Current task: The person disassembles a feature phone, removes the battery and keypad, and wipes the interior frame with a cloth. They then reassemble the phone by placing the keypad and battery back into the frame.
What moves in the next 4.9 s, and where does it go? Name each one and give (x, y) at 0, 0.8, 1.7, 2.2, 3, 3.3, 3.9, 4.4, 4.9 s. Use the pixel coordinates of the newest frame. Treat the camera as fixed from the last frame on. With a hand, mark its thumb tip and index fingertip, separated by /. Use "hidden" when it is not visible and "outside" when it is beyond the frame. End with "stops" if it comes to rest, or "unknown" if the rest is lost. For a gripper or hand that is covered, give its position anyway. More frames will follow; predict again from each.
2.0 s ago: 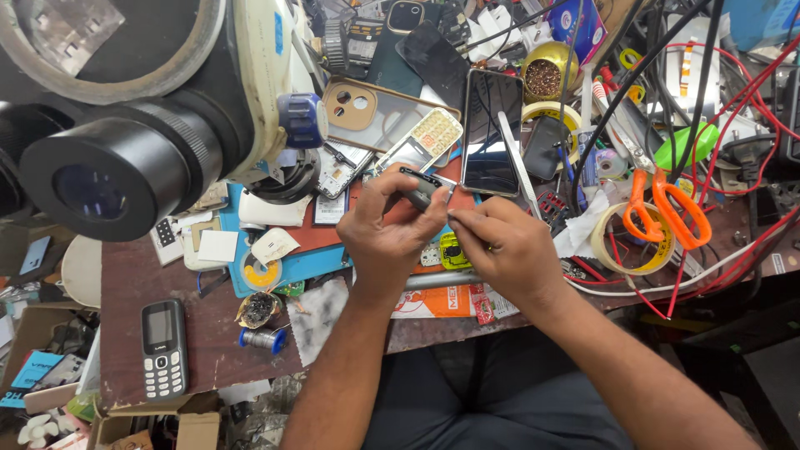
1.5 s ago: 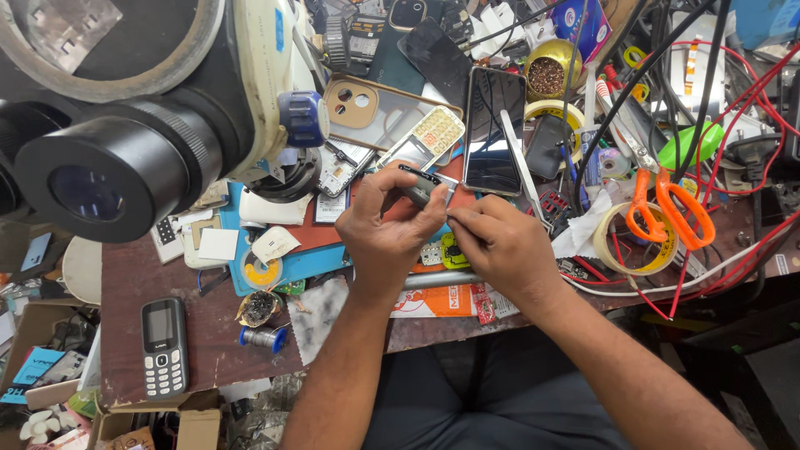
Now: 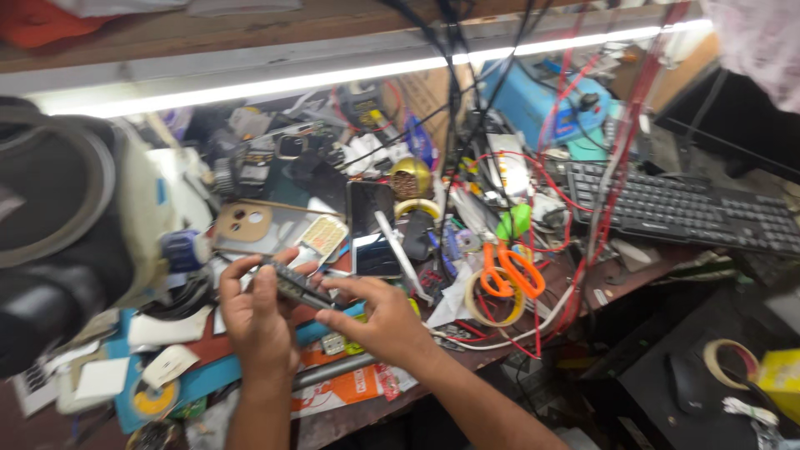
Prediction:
black phone front cover with keypad: (295, 285) (272, 277) (292, 293) (286, 306) (287, 309) (286, 309) (366, 296) (369, 302) (365, 304)
teal phone circuit board with screen: (295, 289) (283, 279) (305, 293) (300, 306) (300, 310) (299, 310) (304, 303) stops
grey phone inner frame: (294, 292) (282, 280) (305, 294) (300, 308) (300, 311) (299, 311) (304, 306) stops
flat metal pry tool: (335, 297) hidden (350, 329) (349, 353) (351, 347) (349, 346) (343, 343) (374, 306) (351, 306)
left hand: (264, 271)/(258, 257) (264, 276)/(293, 263) (255, 269)/(293, 237) (244, 276)/(283, 252) (244, 289)/(278, 261) (246, 287)/(278, 263) (262, 279)/(283, 261) (263, 279)/(284, 261) (237, 297)/(285, 257)
right hand: (324, 322)/(326, 285) (309, 321)/(305, 278) (353, 339)/(355, 314) (352, 369)/(356, 346) (354, 358)/(355, 342) (352, 355)/(353, 345) (352, 353)/(353, 337) (379, 313)/(377, 297) (352, 309)/(355, 283)

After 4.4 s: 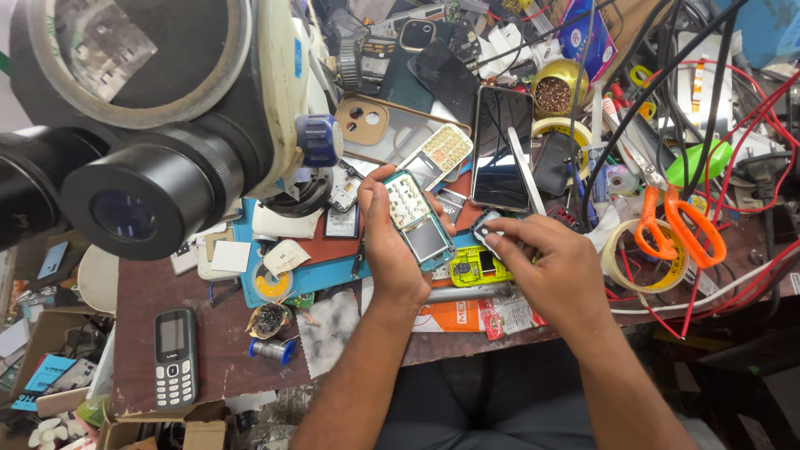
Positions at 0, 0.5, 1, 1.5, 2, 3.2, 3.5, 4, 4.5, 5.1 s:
teal phone circuit board with screen: (415, 220) (417, 218) (435, 215) (465, 205) (430, 198) (412, 317) (432, 318) (443, 320) (462, 341) (465, 338)
grey phone inner frame: (415, 222) (418, 220) (435, 217) (465, 207) (430, 200) (412, 319) (433, 320) (443, 323) (461, 342) (463, 337)
flat metal pry tool: (486, 236) (464, 232) (473, 241) (483, 250) (483, 250) hidden hidden hidden hidden hidden
left hand: (374, 187)/(396, 170) (349, 202)/(398, 166) (354, 205)/(410, 162) (456, 214)/(421, 172) (458, 211)/(444, 171) (422, 278)/(430, 268) (451, 315)/(459, 294) (454, 311)/(468, 298) (419, 298)/(459, 268) (446, 319)/(472, 273)
right hand: (492, 245)/(491, 227) (466, 236)/(472, 207) (452, 280)/(469, 220) (511, 214)/(532, 129) (517, 279)/(526, 211) (504, 265)/(523, 226) (503, 264)/(524, 225) (505, 263)/(516, 236) (467, 354)/(472, 294) (475, 339)/(482, 297)

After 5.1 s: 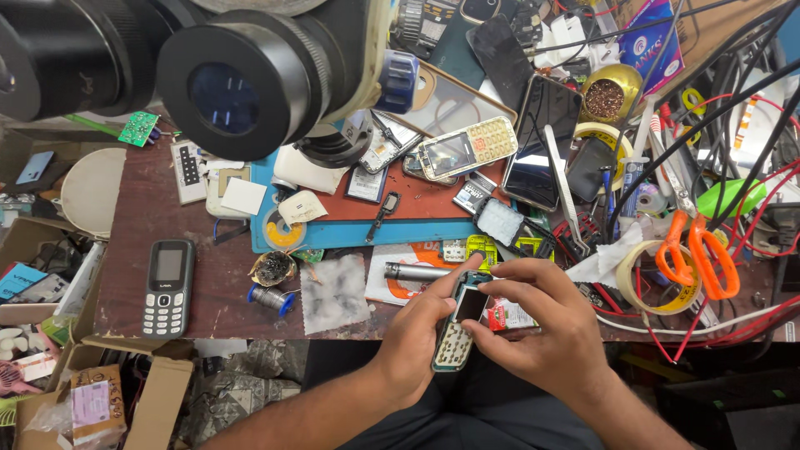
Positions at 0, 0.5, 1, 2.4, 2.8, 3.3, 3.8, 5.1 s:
teal phone circuit board with screen: (462, 323) (465, 331) (461, 328) (482, 350) (472, 338) (468, 338) (473, 342) (500, 331)
grey phone inner frame: (459, 321) (456, 314) (457, 325) (478, 346) (468, 334) (459, 326) (451, 314) (474, 340)
left hand: (446, 301)/(479, 262) (439, 297)/(476, 258) (439, 307)/(478, 262) (475, 367)/(503, 285) (463, 336)/(488, 271) (449, 306)/(485, 275) (432, 295)/(468, 260) (460, 312)/(492, 282)
right hand: (473, 325)/(489, 285) (480, 330)/(497, 287) (463, 340)/(487, 282) (520, 328)/(508, 313) (493, 333)/(505, 283) (480, 336)/(501, 292) (536, 321)/(514, 300) (500, 317)/(507, 313)

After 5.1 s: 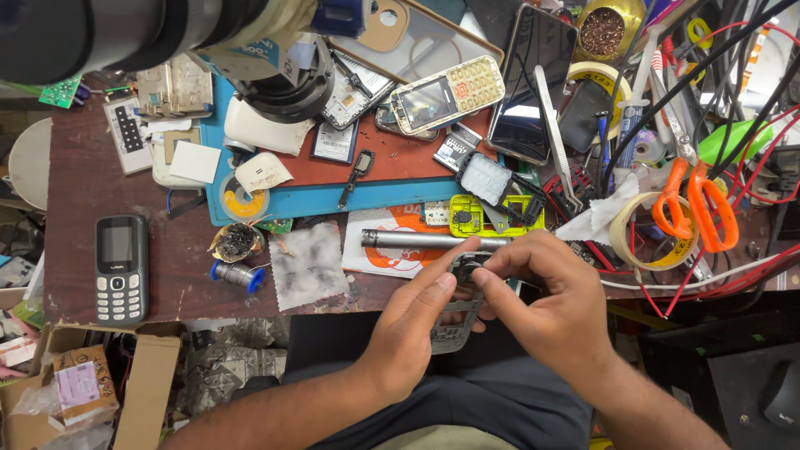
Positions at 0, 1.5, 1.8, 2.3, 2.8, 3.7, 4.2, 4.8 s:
teal phone circuit board with screen: (485, 294) (514, 289) (491, 290) (473, 291) (456, 298) (452, 294) (457, 297) (402, 265)
grey phone inner frame: (458, 304) (440, 302) (447, 293) (439, 294) (440, 291) (450, 294) (456, 298) (402, 266)
left hand: (443, 276)/(476, 243) (442, 264)/(460, 254) (417, 254)/(457, 233) (397, 247)/(456, 225) (394, 241)/(464, 226) (445, 271)/(471, 234) (467, 314)/(456, 220) (409, 265)/(384, 196)
right hand: (485, 279)/(492, 275) (527, 263)/(488, 224) (519, 265)/(500, 218) (499, 273)/(495, 234) (485, 285)/(478, 246) (473, 291)/(477, 234) (511, 253)/(502, 215) (709, 207)/(723, 187)

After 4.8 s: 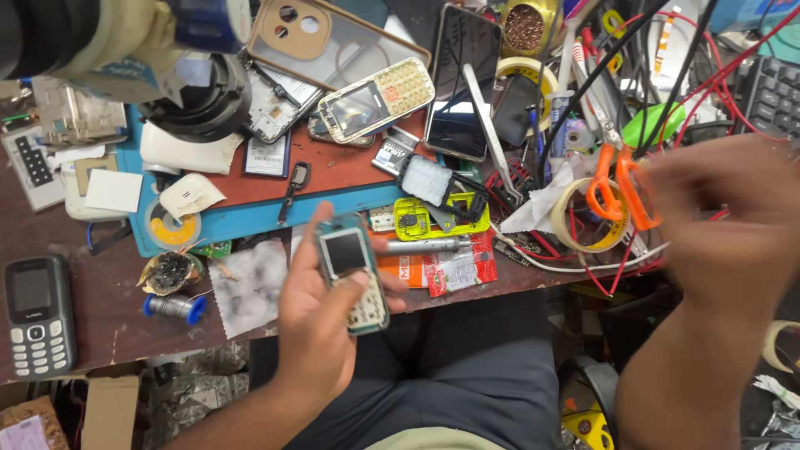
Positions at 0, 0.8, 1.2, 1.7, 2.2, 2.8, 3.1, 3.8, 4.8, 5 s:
teal phone circuit board with screen: (352, 274) (393, 285) (408, 292) (410, 298) (412, 294) (407, 300) (397, 291) (382, 270) (348, 269) (340, 268)
grey phone inner frame: (352, 275) (393, 286) (408, 294) (410, 300) (412, 297) (408, 302) (397, 292) (382, 272) (348, 271) (340, 270)
white wiping cloth: (539, 204) (524, 206) (455, 291) (413, 273) (427, 273) (423, 267) (470, 229) (474, 259) (398, 335) (388, 332)
left hand: (358, 274)/(328, 205) (403, 289)/(373, 215) (417, 300)/(394, 224) (418, 309)/(420, 236) (419, 309)/(409, 234) (418, 310)/(415, 238) (406, 299)/(394, 223) (371, 275)/(366, 210) (352, 284)/(316, 209) (344, 278)/(307, 205)
right hand: (631, 188)/(643, 167) (536, 206)/(556, 204) (484, 272)/(476, 258) (418, 277)/(425, 217) (421, 286)/(413, 239) (418, 283)/(412, 224) (476, 228)/(465, 207) (496, 271)/(466, 236) (387, 316)/(388, 335) (371, 307)/(365, 325)

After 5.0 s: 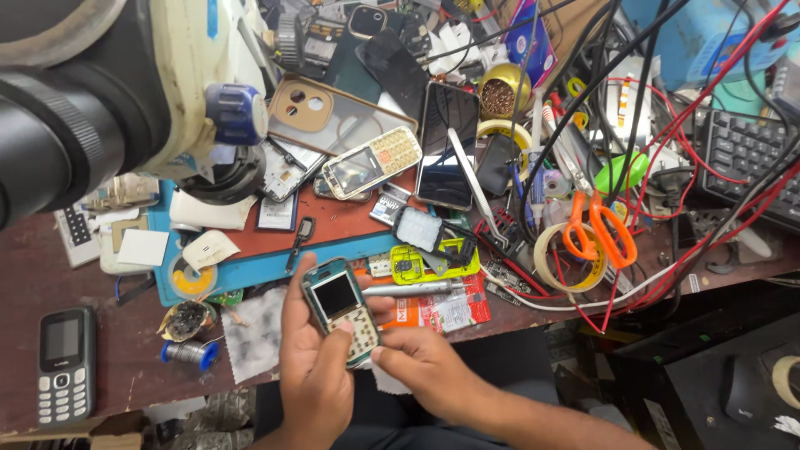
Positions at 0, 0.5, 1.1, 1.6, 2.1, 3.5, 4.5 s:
black phone front cover with keypad: (432, 236) (432, 236) (432, 236) (455, 214) (446, 226) (408, 307) (430, 309)
teal phone circuit board with screen: (342, 314) (363, 314) (347, 262) (377, 230) (372, 248) stops
grey phone inner frame: (342, 315) (363, 315) (347, 264) (377, 231) (372, 250) stops
white wiping cloth: (390, 376) (482, 250) (465, 248) (496, 244) (493, 256) (436, 277) (453, 275)
left hand: (347, 323)/(312, 256) (379, 320)/(351, 253) (358, 284)/(337, 230) (399, 250)/(357, 182) (392, 260)/(336, 190) (396, 308)/(434, 289) (414, 292)/(451, 281)
right hand: (373, 352)/(368, 370) (450, 256)/(470, 214) (441, 257)/(450, 205) (463, 250)/(482, 190) (456, 256)/(481, 192) (439, 295)/(448, 240) (434, 280)/(432, 254)

